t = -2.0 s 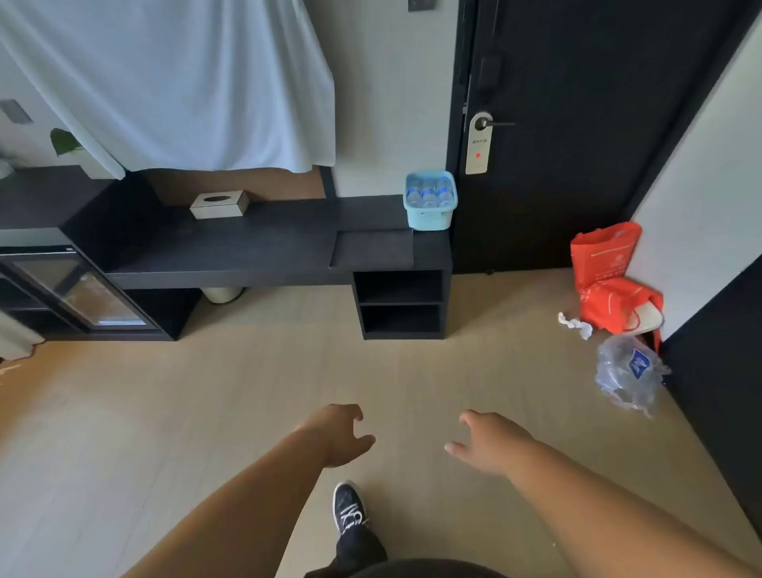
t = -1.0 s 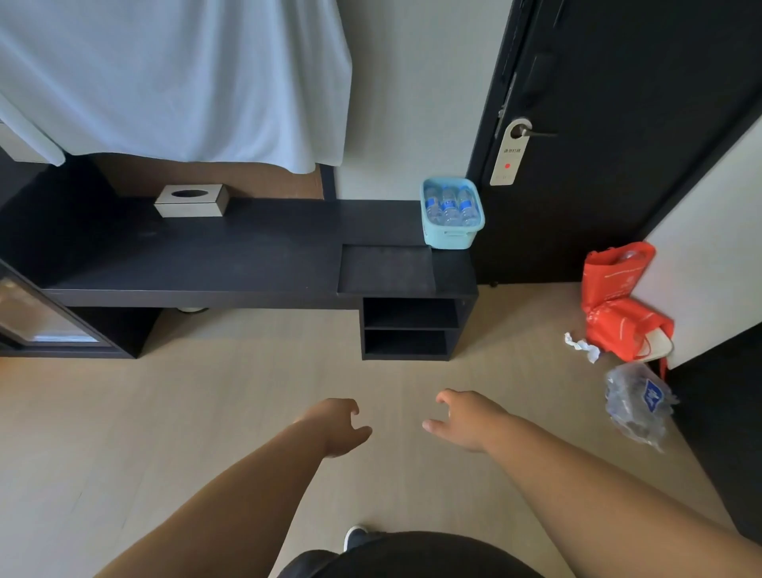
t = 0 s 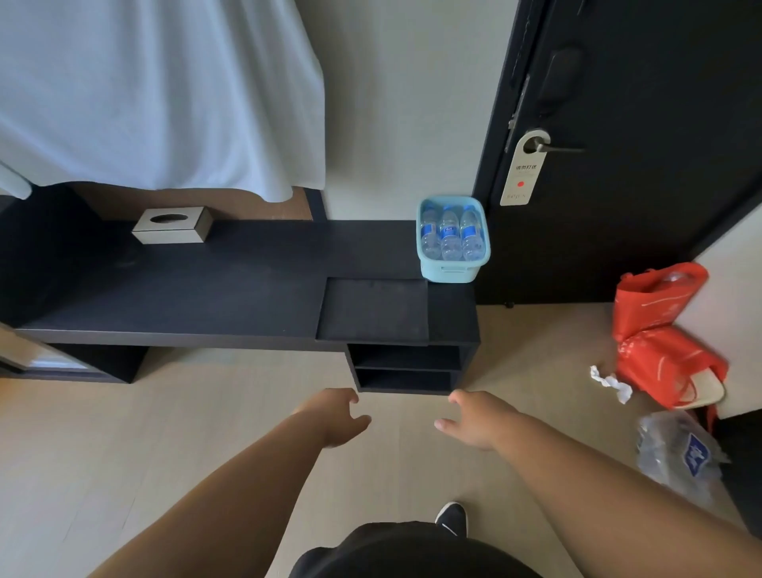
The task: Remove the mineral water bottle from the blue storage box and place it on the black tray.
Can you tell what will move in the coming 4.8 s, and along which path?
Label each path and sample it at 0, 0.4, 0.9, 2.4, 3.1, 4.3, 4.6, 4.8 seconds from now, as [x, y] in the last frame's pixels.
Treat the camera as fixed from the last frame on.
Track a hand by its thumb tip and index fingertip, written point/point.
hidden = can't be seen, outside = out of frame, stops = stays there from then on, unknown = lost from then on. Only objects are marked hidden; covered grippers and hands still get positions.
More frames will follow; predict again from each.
left hand: [369, 416]/[353, 399] [405, 386]/[386, 376] [403, 341]/[387, 337] [399, 242]/[388, 245] [447, 218]/[435, 219] [444, 233]/[419, 236] [438, 238]/[418, 243] [437, 234]/[422, 246]
right hand: [437, 418]/[453, 394] [478, 376]/[491, 362] [471, 339]/[483, 328] [446, 246]/[456, 246] [467, 222]/[473, 221] [461, 227]/[479, 224] [461, 231]/[478, 228] [464, 232]/[478, 234]

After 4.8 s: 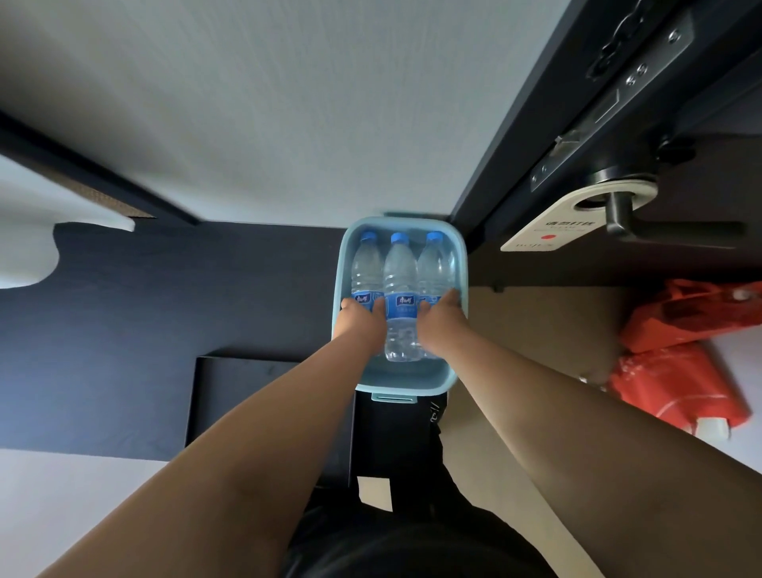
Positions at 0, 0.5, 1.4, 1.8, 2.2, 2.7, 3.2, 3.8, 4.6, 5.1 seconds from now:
water bottle with blue label: [367, 298] [368, 298] [364, 320] [323, 333] [252, 375] [204, 415] [213, 408] [199, 413] stops
water bottle with blue label: [401, 300] [402, 294] [405, 304] [375, 327] [297, 356] [239, 408] [240, 414] [218, 419] [229, 399] [229, 399]
left hand: [376, 300]/[352, 313] [377, 298]/[357, 316] [368, 320]/[351, 335] [324, 335]/[309, 350] [251, 376]/[242, 391] [202, 416]/[195, 430] [219, 422]/[192, 427] [195, 435]/[184, 419] [323, 373]/[318, 351] [374, 339]/[363, 328]
right hand: [425, 302]/[453, 293] [429, 288]/[436, 296] [393, 318]/[407, 332] [358, 339]/[383, 331] [281, 370]/[307, 356] [227, 420]/[253, 410] [220, 436]/[257, 419] [227, 436]/[243, 423] [380, 373]/[397, 358] [418, 328]/[429, 309]

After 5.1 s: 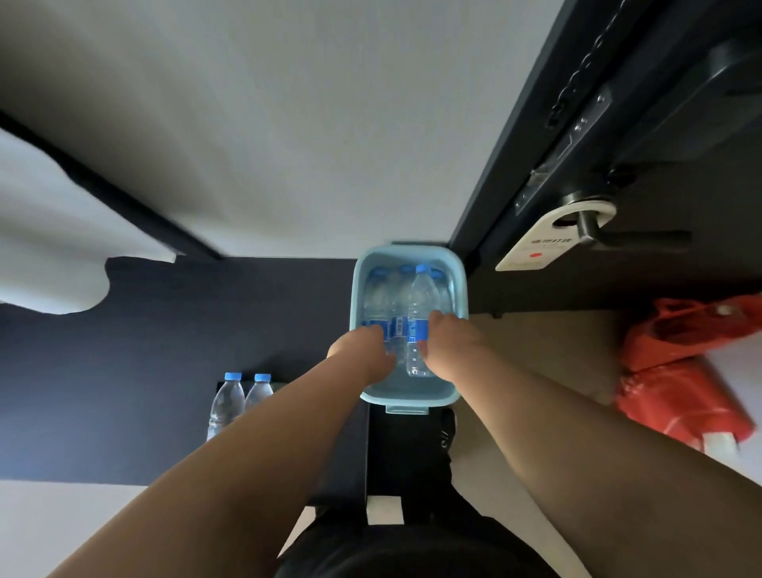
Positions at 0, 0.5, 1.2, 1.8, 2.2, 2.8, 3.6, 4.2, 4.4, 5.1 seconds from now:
water bottle with blue label: [420, 324] [421, 320] [421, 319] [424, 326] [415, 333] [320, 387] [310, 437] [305, 443] [295, 447] [334, 462]
water bottle with blue label: [376, 319] [376, 319] [382, 320] [393, 321] [378, 334] [287, 390] [291, 430] [291, 431] [283, 430] [299, 384]
left hand: [387, 352]/[376, 344] [397, 338]/[375, 337] [396, 326]/[370, 338] [404, 329]/[384, 336] [389, 350]/[371, 350] [300, 405]/[286, 399] [299, 443]/[271, 439] [284, 451]/[269, 431] [275, 443]/[273, 430] [347, 359]/[344, 348]
right hand: [426, 341]/[435, 324] [412, 329]/[443, 307] [407, 328]/[438, 322] [404, 328]/[435, 319] [400, 335]/[419, 330] [309, 395]/[335, 377] [295, 447]/[324, 429] [307, 447]/[320, 446] [308, 439]/[320, 448] [392, 364]/[405, 346]

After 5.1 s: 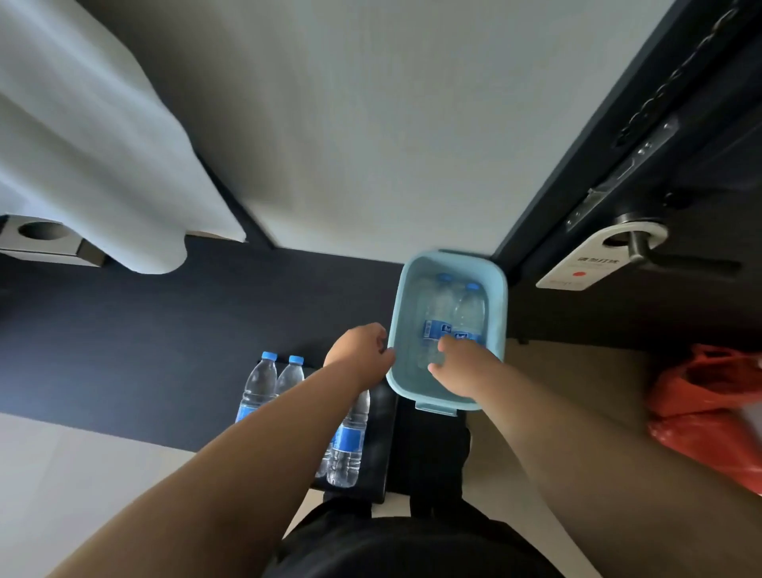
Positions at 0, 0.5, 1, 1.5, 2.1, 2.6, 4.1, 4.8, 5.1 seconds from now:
water bottle with blue label: [438, 324] [438, 324] [438, 324] [430, 323] [430, 326] [434, 322] [328, 366] [321, 412] [326, 433]
water bottle with blue label: [468, 328] [468, 328] [468, 328] [457, 333] [457, 339] [464, 334] [362, 385] [355, 426] [371, 441]
left hand: [389, 348]/[386, 339] [435, 339]/[431, 330] [438, 345]/[432, 338] [439, 331]/[421, 333] [437, 319]/[426, 337] [450, 320]/[427, 332] [339, 369]/[322, 378] [331, 414]/[313, 418] [336, 435]/[314, 437]
right hand: [429, 360]/[441, 347] [459, 342]/[471, 330] [457, 352]/[473, 333] [452, 331]/[463, 336] [446, 324]/[459, 339] [456, 316]/[466, 328] [344, 368]/[373, 376] [341, 408]/[360, 418] [356, 423]/[381, 433]

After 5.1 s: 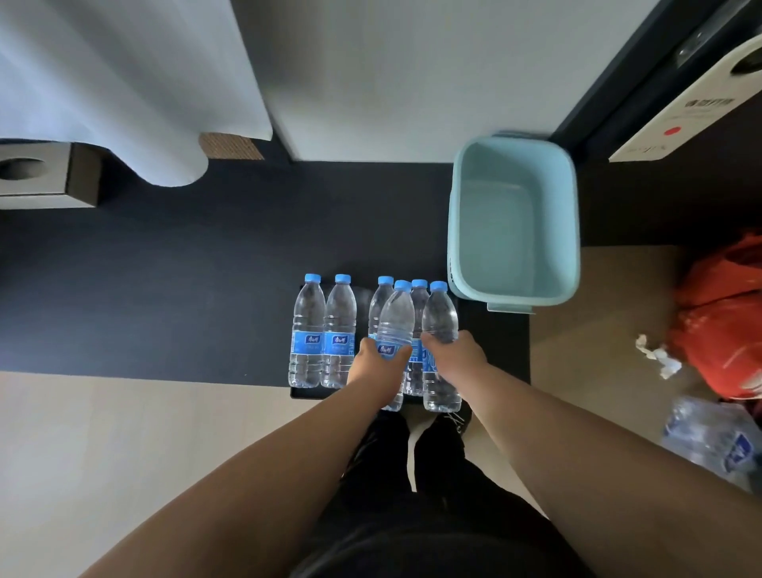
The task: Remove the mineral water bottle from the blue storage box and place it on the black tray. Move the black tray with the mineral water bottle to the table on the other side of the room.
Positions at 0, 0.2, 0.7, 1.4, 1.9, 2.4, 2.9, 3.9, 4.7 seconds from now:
black tray: [375, 348] [375, 348] [375, 348] [375, 348] [375, 348] [375, 348] [377, 343] [361, 337] [296, 301]
water bottle with blue label: [307, 335] [307, 335] [307, 335] [307, 335] [307, 335] [307, 335] [307, 335] [285, 335] [174, 321]
water bottle with blue label: [339, 335] [339, 335] [339, 335] [339, 335] [339, 335] [339, 335] [339, 335] [315, 333] [224, 305]
water bottle with blue label: [417, 341] [417, 341] [417, 341] [417, 341] [417, 341] [417, 341] [417, 341] [400, 327] [350, 267]
water bottle with blue label: [379, 312] [379, 312] [379, 312] [379, 312] [379, 312] [379, 312] [379, 312] [350, 321] [245, 300]
water bottle with blue label: [393, 346] [387, 343] [374, 337] [352, 334] [356, 336] [356, 336] [356, 336] [342, 331] [259, 284]
water bottle with blue label: [441, 348] [449, 343] [437, 338] [434, 338] [441, 339] [441, 339] [441, 339] [437, 321] [409, 243]
left hand: [406, 345]/[380, 352] [404, 342]/[374, 346] [391, 341]/[363, 344] [369, 334]/[335, 336] [312, 333]/[293, 334] [315, 359]/[300, 355] [329, 325]/[300, 341] [301, 316]/[272, 332] [179, 286]/[181, 325]
right hand: [424, 332]/[446, 340] [430, 331]/[453, 339] [419, 325]/[440, 336] [427, 334]/[447, 342] [438, 341]/[457, 343] [430, 349]/[464, 344] [423, 328]/[453, 344] [414, 297]/[453, 306] [377, 215]/[418, 218]

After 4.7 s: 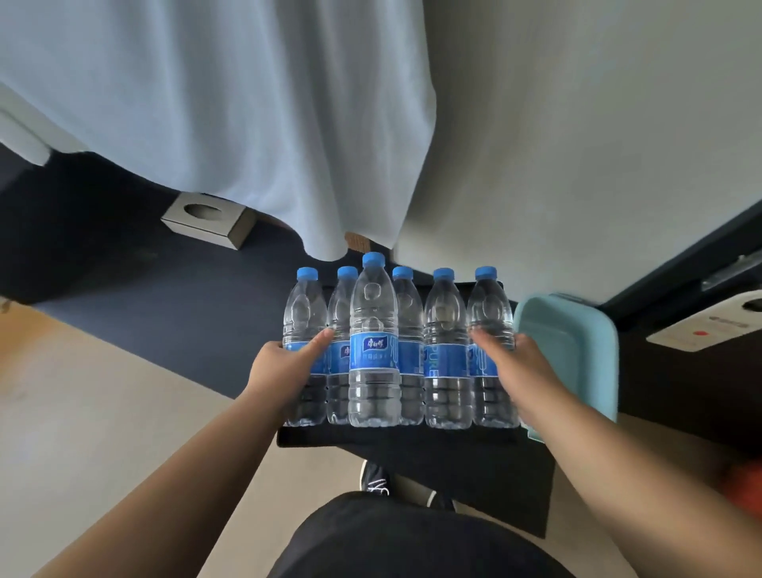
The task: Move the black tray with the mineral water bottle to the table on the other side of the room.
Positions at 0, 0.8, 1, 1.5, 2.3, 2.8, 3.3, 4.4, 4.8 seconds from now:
black tray: [399, 364] [276, 482] [191, 527] outside outside outside outside outside outside
water bottle with blue label: [305, 350] [133, 526] outside outside outside outside outside outside outside
water bottle with blue label: [341, 350] [179, 504] [88, 563] outside outside outside outside outside outside
water bottle with blue label: [446, 353] [314, 426] [223, 463] outside outside outside outside outside outside
water bottle with blue label: [408, 350] outside outside outside outside outside outside outside outside
water bottle with blue label: [374, 344] [210, 455] [115, 506] outside outside outside outside outside outside
water bottle with blue label: [492, 350] [361, 409] [256, 448] outside outside outside outside outside outside
left hand: [331, 328]/[309, 354] [140, 523]/[151, 545] outside outside outside outside outside outside outside
right hand: [472, 326]/[491, 335] [327, 377]/[355, 361] [239, 409]/[283, 383] outside outside outside outside outside outside

